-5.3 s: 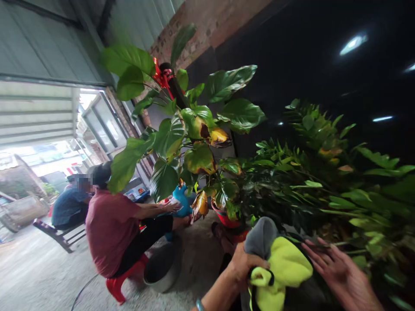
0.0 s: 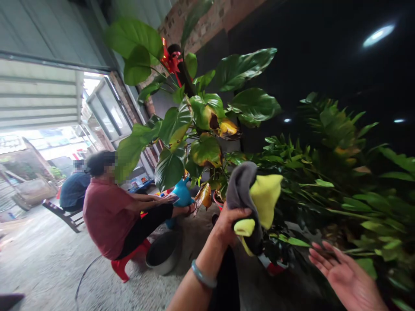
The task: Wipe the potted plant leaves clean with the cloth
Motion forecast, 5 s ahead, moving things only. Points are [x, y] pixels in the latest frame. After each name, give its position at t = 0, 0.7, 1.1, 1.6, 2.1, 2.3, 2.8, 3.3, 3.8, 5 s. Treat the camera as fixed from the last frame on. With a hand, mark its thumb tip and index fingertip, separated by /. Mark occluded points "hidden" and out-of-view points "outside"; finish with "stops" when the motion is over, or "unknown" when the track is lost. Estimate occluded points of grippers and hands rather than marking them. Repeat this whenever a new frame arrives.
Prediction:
gray and yellow cloth: [254, 202] [288, 227] [285, 207] [260, 206] [244, 207] [262, 251] [270, 263] [272, 259] [265, 231] [262, 257]
left hand: [255, 217]/[253, 205] [301, 240]/[293, 227] [290, 219]/[285, 210] [264, 220]/[261, 216] [247, 213]/[245, 215] [258, 260]/[260, 246] [270, 270]/[271, 254] [275, 268]/[275, 248] [267, 234]/[265, 225] [257, 270]/[263, 255]
right hand: [330, 249]/[327, 243] [326, 249]/[325, 247] [326, 247]/[324, 244] [318, 246]/[321, 245] [313, 248]/[316, 244] [315, 248]/[313, 243] [318, 249]/[315, 243] stops

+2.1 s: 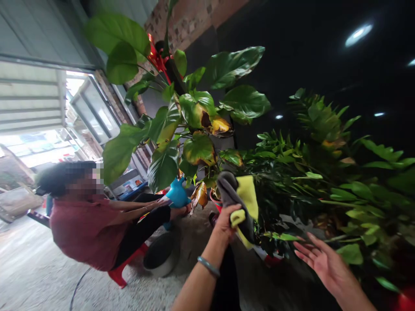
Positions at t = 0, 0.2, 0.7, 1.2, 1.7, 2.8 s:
gray and yellow cloth: [239, 204] [257, 246] [265, 257] [267, 252] [260, 226] [258, 251]
left hand: [242, 209]/[241, 211] [254, 255]/[255, 241] [266, 263]/[266, 248] [271, 260]/[270, 241] [262, 228]/[260, 220] [254, 264]/[259, 249]

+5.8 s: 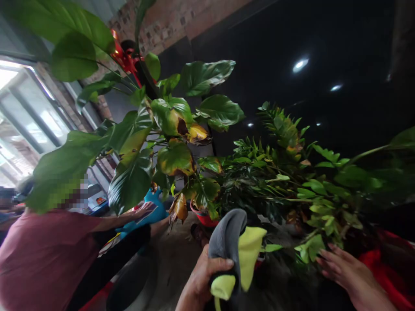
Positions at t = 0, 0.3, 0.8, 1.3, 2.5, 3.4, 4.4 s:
gray and yellow cloth: [237, 251] [282, 190] hidden hidden [225, 228] [204, 202] [214, 202]
left hand: [231, 264]/[234, 243] [287, 210]/[280, 195] unknown
right hand: [314, 248]/[321, 244] [320, 226]/[308, 228] [335, 228]/[313, 225] [311, 230]/[300, 226] [297, 233]/[290, 228] [295, 233]/[290, 227] [294, 218]/[287, 215]

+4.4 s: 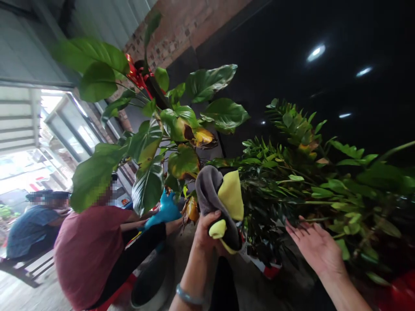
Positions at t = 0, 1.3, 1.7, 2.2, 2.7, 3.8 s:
gray and yellow cloth: [222, 204] hidden [264, 253] [248, 254] [242, 236] [266, 227]
right hand: [311, 221]/[303, 218] [306, 227]/[305, 224] [307, 229]/[306, 228] [307, 230]/[306, 229] [308, 230]/[307, 229] [312, 227]/[304, 225]

